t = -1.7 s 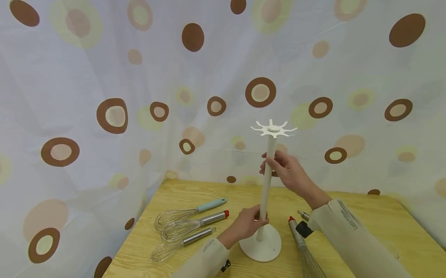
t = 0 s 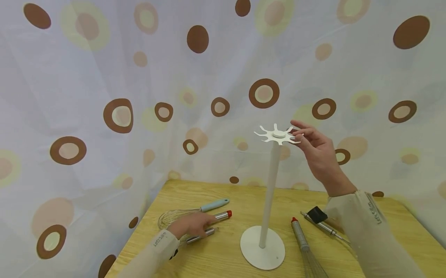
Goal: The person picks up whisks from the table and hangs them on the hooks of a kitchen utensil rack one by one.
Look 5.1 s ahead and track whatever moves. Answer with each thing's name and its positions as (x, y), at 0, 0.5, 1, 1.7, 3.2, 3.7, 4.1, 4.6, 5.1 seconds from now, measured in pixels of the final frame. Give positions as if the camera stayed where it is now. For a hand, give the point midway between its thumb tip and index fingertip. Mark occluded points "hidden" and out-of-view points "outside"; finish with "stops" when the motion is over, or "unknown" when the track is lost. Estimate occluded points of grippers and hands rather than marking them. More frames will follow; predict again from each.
small steel whisk: (192, 239) (202, 235) (212, 228) (235, 192) (254, 172) (255, 172) (261, 176) stops
left hand: (219, 226) (212, 230) (226, 220) (247, 173) (263, 152) (263, 156) (253, 166) (230, 197) (222, 212)

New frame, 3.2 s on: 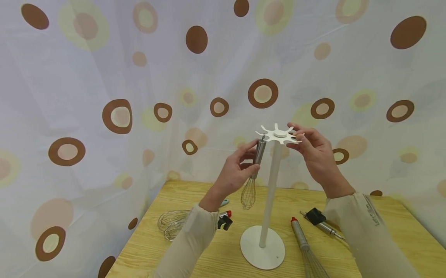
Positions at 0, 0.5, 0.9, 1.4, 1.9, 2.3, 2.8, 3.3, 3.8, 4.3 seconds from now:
steel whisk with red cap: (178, 229) (178, 229) (178, 229) (178, 229) (178, 229) (211, 219) (212, 219) (220, 204) (227, 185) (233, 173)
left hand: (262, 152) (263, 156) (253, 165) (229, 197) (222, 212) (223, 212) (224, 213) (232, 198) (241, 171) (244, 156)

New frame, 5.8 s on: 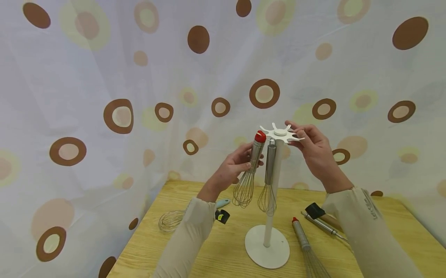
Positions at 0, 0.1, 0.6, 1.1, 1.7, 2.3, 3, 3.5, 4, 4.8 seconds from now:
steel whisk with red cap: (252, 170) (253, 170) (258, 171) (263, 175) stops
whisk with light blue handle: (181, 217) (181, 217) (181, 217) (181, 217) (181, 217) (198, 211) (199, 212) (224, 185) (236, 168) (247, 165)
left hand: (259, 152) (259, 152) (262, 154) (253, 162) (229, 195) (220, 201) (222, 202) (235, 176) (245, 151) (255, 150)
right hand: (299, 135) (299, 134) (299, 134) (307, 132) (301, 139) (303, 137) stops

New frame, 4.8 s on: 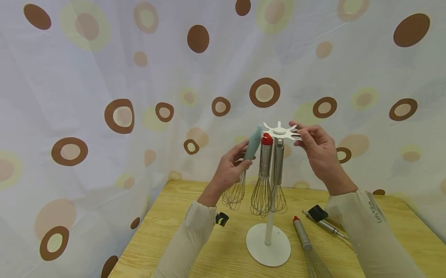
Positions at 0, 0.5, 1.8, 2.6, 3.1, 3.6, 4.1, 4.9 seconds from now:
white utensil rack: (273, 193) (273, 193) (273, 193) (273, 193) (268, 194) (265, 195) (263, 195) (259, 195)
large steel whisk with red cap: (307, 248) (307, 248) (307, 248) (307, 247) (307, 243) (302, 225) (299, 202) (289, 189)
left hand: (255, 149) (257, 151) (269, 138) (269, 136) (262, 135) (257, 135) (254, 133) (251, 132)
right hand: (302, 134) (301, 134) (300, 210) (298, 229) (300, 224) (296, 204) (298, 185) (296, 169)

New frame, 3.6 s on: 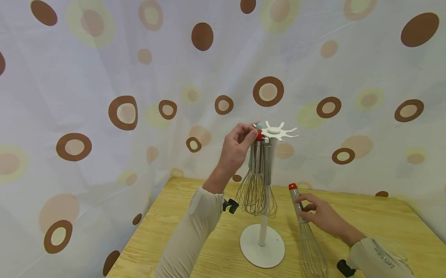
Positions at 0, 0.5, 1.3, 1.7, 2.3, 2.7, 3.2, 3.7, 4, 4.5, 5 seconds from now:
large steel whisk with red cap: (304, 225) (301, 201) (289, 187) (282, 188) (271, 181) (269, 181) stops
large steel whisk with hanging loop: (327, 226) (327, 226) (327, 226) (327, 226) (327, 226) (327, 226) (327, 226) (327, 226) (337, 231) (334, 232) (322, 228)
left hand: (260, 134) (257, 132) (254, 131) (253, 130) (247, 126) (254, 134) stops
right hand: (298, 204) (300, 185) (298, 168) (292, 169) (284, 169) (286, 173) (305, 194) (319, 211) (320, 217) (319, 222) (309, 217)

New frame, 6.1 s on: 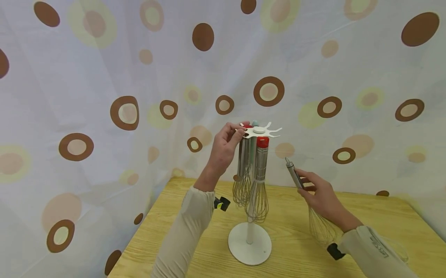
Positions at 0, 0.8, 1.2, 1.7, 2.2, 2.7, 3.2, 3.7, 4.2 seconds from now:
large steel whisk with hanging loop: (307, 198) (288, 185) (285, 183) (284, 185) (276, 184) (261, 183) stops
left hand: (249, 132) (245, 131) (245, 131) (244, 130) (239, 132) (245, 135) (247, 135) (244, 133) (242, 134)
right hand: (298, 179) (283, 164) (280, 162) (278, 164) (273, 165) (276, 168) (291, 185) (318, 200) (330, 211)

